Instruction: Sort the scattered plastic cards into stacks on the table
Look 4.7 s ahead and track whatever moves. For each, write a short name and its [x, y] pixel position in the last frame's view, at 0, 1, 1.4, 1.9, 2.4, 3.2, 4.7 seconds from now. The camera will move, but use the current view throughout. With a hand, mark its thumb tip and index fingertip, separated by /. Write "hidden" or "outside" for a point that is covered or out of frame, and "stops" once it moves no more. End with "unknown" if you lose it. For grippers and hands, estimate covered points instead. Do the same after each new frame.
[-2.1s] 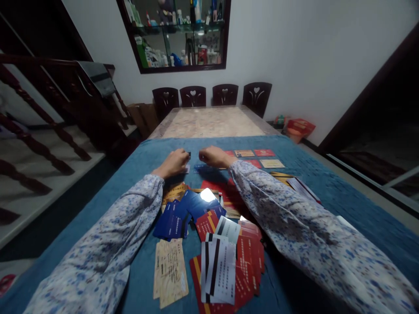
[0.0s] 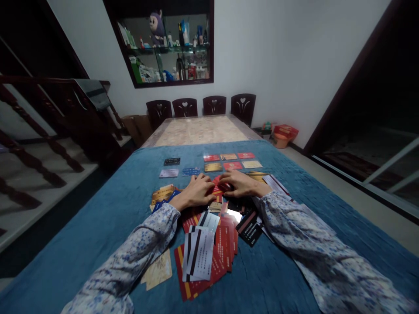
red plastic card: [217, 184] [215, 185] [214, 183] [213, 181] [213, 180] [214, 177] [213, 166]
left hand: [216, 197]/[212, 195] [203, 187]/[209, 190] [202, 186]/[211, 184] [203, 186]/[212, 175] [203, 184]/[211, 175] [204, 185]/[210, 171] [206, 172]/[208, 167]
right hand: [224, 195]/[220, 191] [224, 182]/[221, 185] [226, 181]/[217, 177] [225, 181]/[217, 174] [224, 182]/[216, 173] [223, 184]/[215, 170] [222, 172]/[219, 167]

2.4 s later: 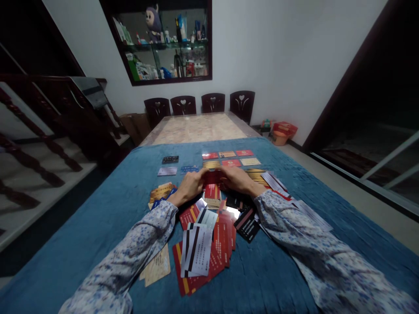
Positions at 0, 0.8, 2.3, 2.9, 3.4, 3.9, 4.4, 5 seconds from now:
red plastic card: [211, 178] [212, 175] [211, 163] [210, 157] stops
left hand: [202, 181]/[209, 173] [203, 182]/[208, 169] [205, 170]/[207, 165] [204, 163]/[205, 159] stops
right hand: [222, 180]/[214, 171] [221, 181]/[214, 168] [220, 170]/[218, 164] [219, 162]/[216, 157] [218, 159]/[216, 155] stops

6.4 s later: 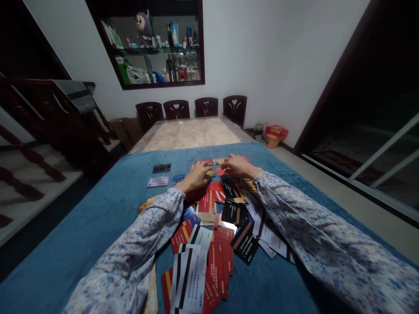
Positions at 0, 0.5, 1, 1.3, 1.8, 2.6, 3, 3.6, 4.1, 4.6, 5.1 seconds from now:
black card with white text: [229, 188] [228, 187] [228, 188] [227, 186] [226, 187] [226, 188] [225, 183] [223, 179] stops
left hand: [208, 177]/[213, 173] [223, 190]/[227, 189] [228, 194]/[224, 196] [230, 195]/[223, 193] [222, 193]/[223, 192] [219, 192]/[217, 196] [214, 183]/[216, 190] [219, 181]/[219, 181] [211, 181]/[219, 179] [211, 185]/[216, 176] [213, 188]/[217, 176]
right hand: [226, 172]/[222, 171] [231, 180]/[225, 179] [235, 185]/[228, 185] [236, 188]/[232, 189] [235, 189]/[225, 186] [235, 190]/[228, 189] [234, 181]/[230, 183] [231, 175]/[227, 176] [233, 181]/[225, 175] stops

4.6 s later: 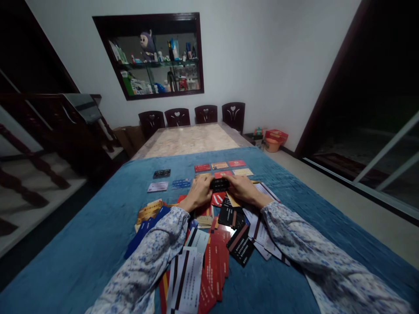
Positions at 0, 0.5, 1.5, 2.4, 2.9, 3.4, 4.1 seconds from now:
black card with white text: [220, 184] [220, 184] [220, 186] [198, 186] [177, 183] [163, 180] [155, 174]
left hand: [209, 190]/[215, 180] [212, 192]/[216, 180] [213, 192]/[216, 182] [192, 192]/[197, 183] [175, 190]/[179, 182] [164, 189]/[169, 180] [156, 182]/[160, 177]
right hand: [231, 187]/[221, 177] [230, 188]/[223, 177] [229, 189]/[223, 180] [211, 190]/[208, 183] [193, 190]/[192, 181] [182, 186]/[181, 180] [172, 180]/[172, 175]

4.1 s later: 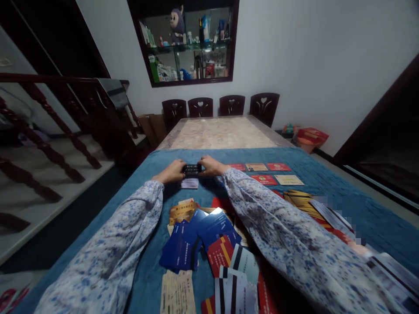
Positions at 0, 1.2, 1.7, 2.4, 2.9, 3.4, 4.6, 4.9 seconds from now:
left hand: [183, 175]/[187, 170] [181, 173]/[186, 171] [181, 174]/[186, 171] [180, 175]/[186, 167] [187, 169]/[191, 165] [210, 171]/[210, 175] [268, 192]/[272, 195] [281, 198]/[286, 200]
right hand: [200, 174]/[199, 168] [199, 172]/[194, 168] [199, 172]/[194, 168] [201, 170]/[196, 163] [210, 167]/[205, 168] [223, 172]/[218, 173] [296, 196]/[290, 198] [320, 201]/[309, 200]

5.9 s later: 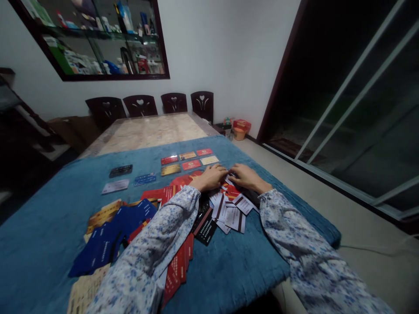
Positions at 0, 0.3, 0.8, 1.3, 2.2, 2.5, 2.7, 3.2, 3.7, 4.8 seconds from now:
purple and white card: [228, 178] [225, 176] [222, 176] [220, 176] [221, 169] [222, 169] [221, 167] [222, 168] [220, 165] [221, 169]
left hand: [220, 180]/[228, 178] [216, 178]/[219, 179] [215, 178]/[215, 179] [210, 176]/[214, 179] [208, 174]/[218, 168] [207, 173]/[216, 169] [209, 173]/[214, 170] [211, 173]/[214, 172] [213, 170]/[218, 168] [210, 173]/[218, 165]
right hand: [228, 178]/[228, 175] [225, 178]/[224, 175] [226, 181]/[222, 177] [227, 176]/[224, 177] [230, 173]/[224, 167] [230, 172]/[225, 167] [230, 173]/[228, 172] [226, 175]/[222, 174] [227, 169]/[222, 167] [229, 173]/[224, 164]

